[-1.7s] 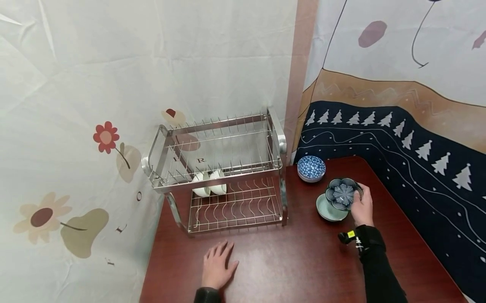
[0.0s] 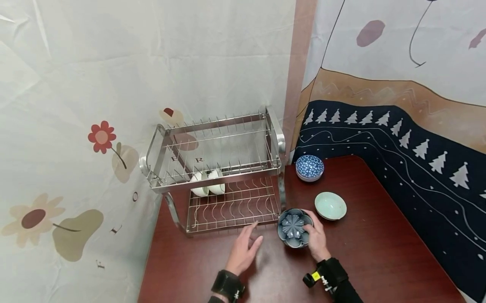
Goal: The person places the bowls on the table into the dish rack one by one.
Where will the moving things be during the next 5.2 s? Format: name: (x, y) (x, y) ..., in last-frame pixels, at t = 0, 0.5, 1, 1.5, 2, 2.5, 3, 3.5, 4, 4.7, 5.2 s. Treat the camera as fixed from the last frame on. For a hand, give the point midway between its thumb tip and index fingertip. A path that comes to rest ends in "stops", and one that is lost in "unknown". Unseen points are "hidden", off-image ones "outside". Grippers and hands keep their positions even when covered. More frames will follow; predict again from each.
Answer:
dark blue flower-shaped bowl: (295, 228) (274, 238) (269, 234) (241, 208) (231, 198) (230, 191) (232, 182) stops
right hand: (304, 221) (281, 229) (280, 221) (313, 234) (319, 242) stops

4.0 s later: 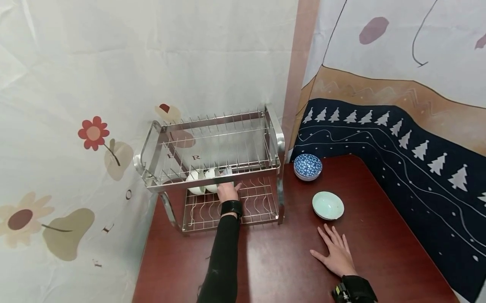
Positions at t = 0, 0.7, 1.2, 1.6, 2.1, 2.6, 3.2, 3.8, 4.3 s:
left hand: (231, 180) (232, 181) (231, 181) (230, 180) (236, 213) (228, 254) unknown

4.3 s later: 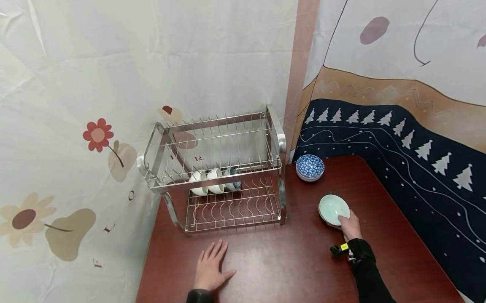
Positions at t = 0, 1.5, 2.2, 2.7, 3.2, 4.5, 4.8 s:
pale green bowl: (333, 210) (297, 236) (289, 236) (282, 242) (274, 234) (246, 191) (243, 180)
left hand: (232, 260) (232, 259) (250, 235) (273, 239) (264, 232) (249, 186) (250, 177)
right hand: (348, 212) (310, 230) (300, 229) (291, 234) (306, 228) (319, 237) unknown

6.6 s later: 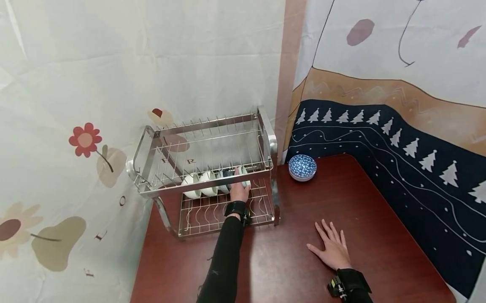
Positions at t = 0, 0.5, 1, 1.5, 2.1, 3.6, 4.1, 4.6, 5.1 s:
blue and white patterned bowl: (302, 166) (302, 166) (302, 166) (302, 166) (302, 166) (302, 166) (303, 176) (310, 199) (313, 215)
lavender bowl: (302, 179) (302, 179) (302, 179) (302, 179) (302, 179) (300, 179) (301, 190) (306, 213) (309, 231)
left hand: (244, 176) (242, 178) (249, 191) (229, 240) (229, 263) stops

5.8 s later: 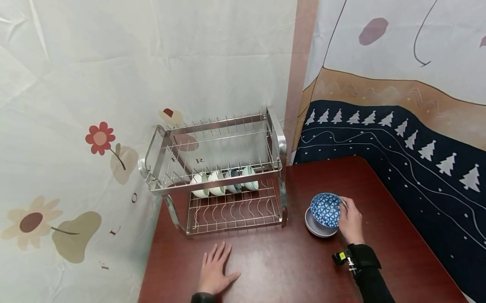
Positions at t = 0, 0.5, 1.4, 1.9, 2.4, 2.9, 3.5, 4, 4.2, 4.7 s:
blue and white patterned bowl: (327, 210) (340, 210) (298, 231) (282, 237) (279, 236) (259, 226) (215, 207) (198, 205) stops
left hand: (236, 261) (236, 262) (273, 234) (276, 231) (274, 231) (252, 221) (210, 204) (201, 202) stops
right hand: (345, 202) (357, 213) (314, 226) (291, 230) (286, 228) (312, 219) (356, 225) (348, 232) (349, 232) unknown

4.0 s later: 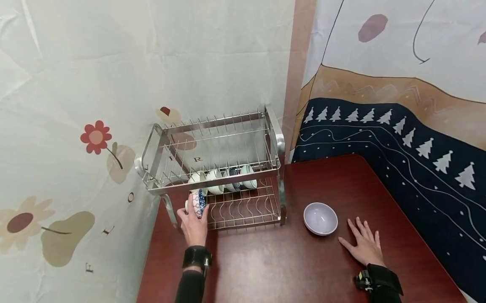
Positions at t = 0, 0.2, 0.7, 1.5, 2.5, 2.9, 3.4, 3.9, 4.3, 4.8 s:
blue and white patterned bowl: (197, 204) (197, 203) (198, 204) (206, 209) stops
left hand: (199, 201) (199, 202) (198, 204) (205, 206) (209, 211) (233, 236) (240, 258) stops

